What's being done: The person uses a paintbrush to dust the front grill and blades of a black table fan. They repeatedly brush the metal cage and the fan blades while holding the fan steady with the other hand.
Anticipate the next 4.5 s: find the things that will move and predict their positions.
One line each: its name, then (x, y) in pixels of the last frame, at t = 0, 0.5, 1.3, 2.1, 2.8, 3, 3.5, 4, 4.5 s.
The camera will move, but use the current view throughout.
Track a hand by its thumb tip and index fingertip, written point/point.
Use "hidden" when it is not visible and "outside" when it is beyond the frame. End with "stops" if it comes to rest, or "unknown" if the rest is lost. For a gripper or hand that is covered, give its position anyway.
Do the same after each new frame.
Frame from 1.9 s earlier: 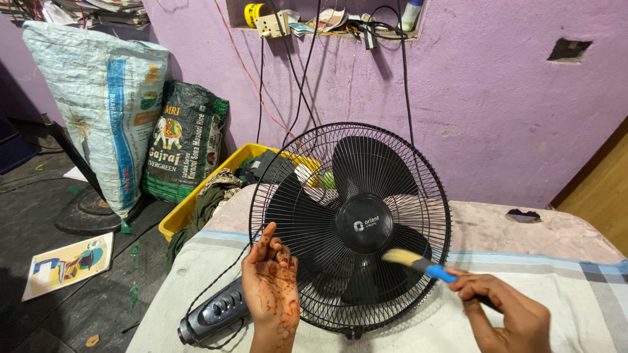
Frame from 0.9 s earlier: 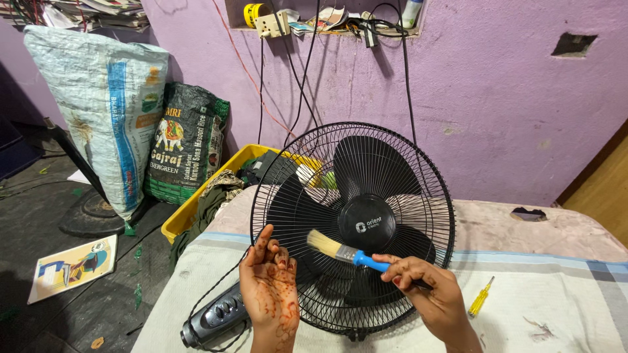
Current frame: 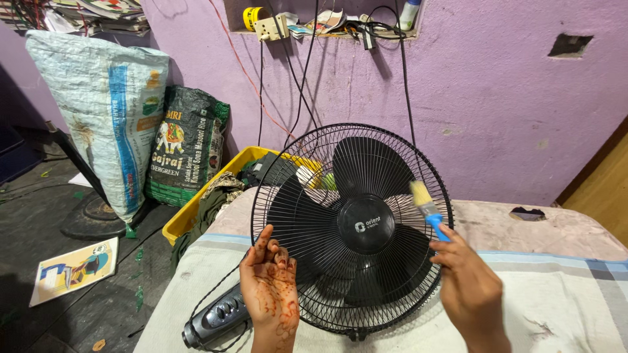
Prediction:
paintbrush with blue handle: (434, 220) (347, 257) (421, 215) (441, 275) (373, 207) (340, 244) (428, 287) (438, 215) (340, 202)
left hand: (251, 250)/(269, 227) (247, 250)/(264, 227) (246, 252)/(264, 229) (241, 251)/(259, 229) (228, 253)/(245, 228) (224, 254)/(242, 227) (224, 253)/(242, 228) (223, 256)/(241, 230) (218, 254)/(235, 229)
right hand: (445, 262)/(439, 260) (384, 279)/(390, 284) (435, 255)/(427, 253) (468, 294)/(460, 284) (394, 253)/(394, 262) (379, 270)/(387, 277) (457, 307)/(450, 299) (441, 255)/(426, 246) (367, 243)/(363, 246)

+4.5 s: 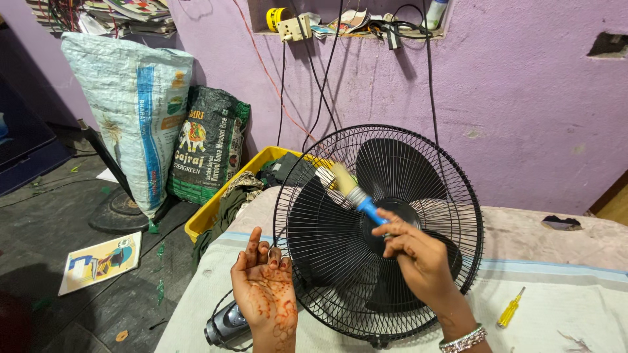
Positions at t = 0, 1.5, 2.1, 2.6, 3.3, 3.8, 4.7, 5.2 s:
paintbrush with blue handle: (365, 205) (372, 190) (424, 282) (483, 274) (451, 208) (390, 205) (395, 298) (449, 297)
left hand: (242, 254)/(259, 229) (232, 258)/(248, 231) (234, 255)/(248, 230) (242, 253)/(254, 230) (236, 255)/(248, 232) (240, 254)/(252, 231) (235, 256)/(248, 235) (233, 257)/(246, 235)
right hand: (394, 248)/(390, 251) (386, 242)/(386, 248) (455, 266)/(452, 259) (514, 269)/(523, 263) (454, 245)/(454, 261) (412, 244)/(421, 260) (434, 301)/(440, 302) (489, 290)/(488, 288)

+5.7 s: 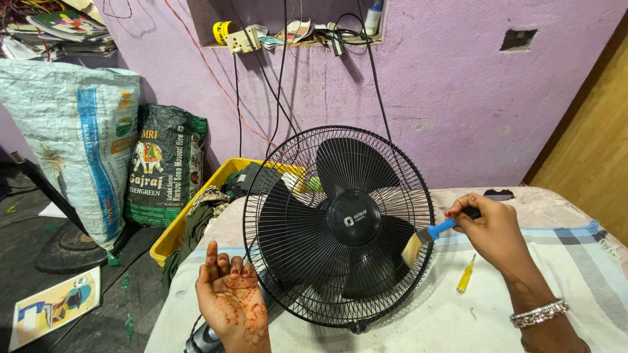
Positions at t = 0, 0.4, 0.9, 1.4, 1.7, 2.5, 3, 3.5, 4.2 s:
paintbrush with blue handle: (434, 231) (424, 205) (396, 169) (367, 164) (351, 178) (321, 244) (398, 254) (342, 193) (397, 212)
left hand: (202, 268)/(213, 244) (199, 268)/(211, 244) (194, 269)/(204, 246) (190, 272)/(202, 247) (192, 271)/(202, 247) (190, 270)/(201, 246) (192, 271)/(201, 248) (186, 274)/(196, 251) (181, 276)/(193, 252)
right hand: (454, 214)/(452, 211) (438, 193)/(433, 190) (417, 178)/(414, 179) (392, 177)/(400, 194) (381, 190)/(389, 203) (357, 240)/(363, 246) (405, 256)/(398, 251) (363, 235)/(360, 237) (412, 235)/(405, 230)

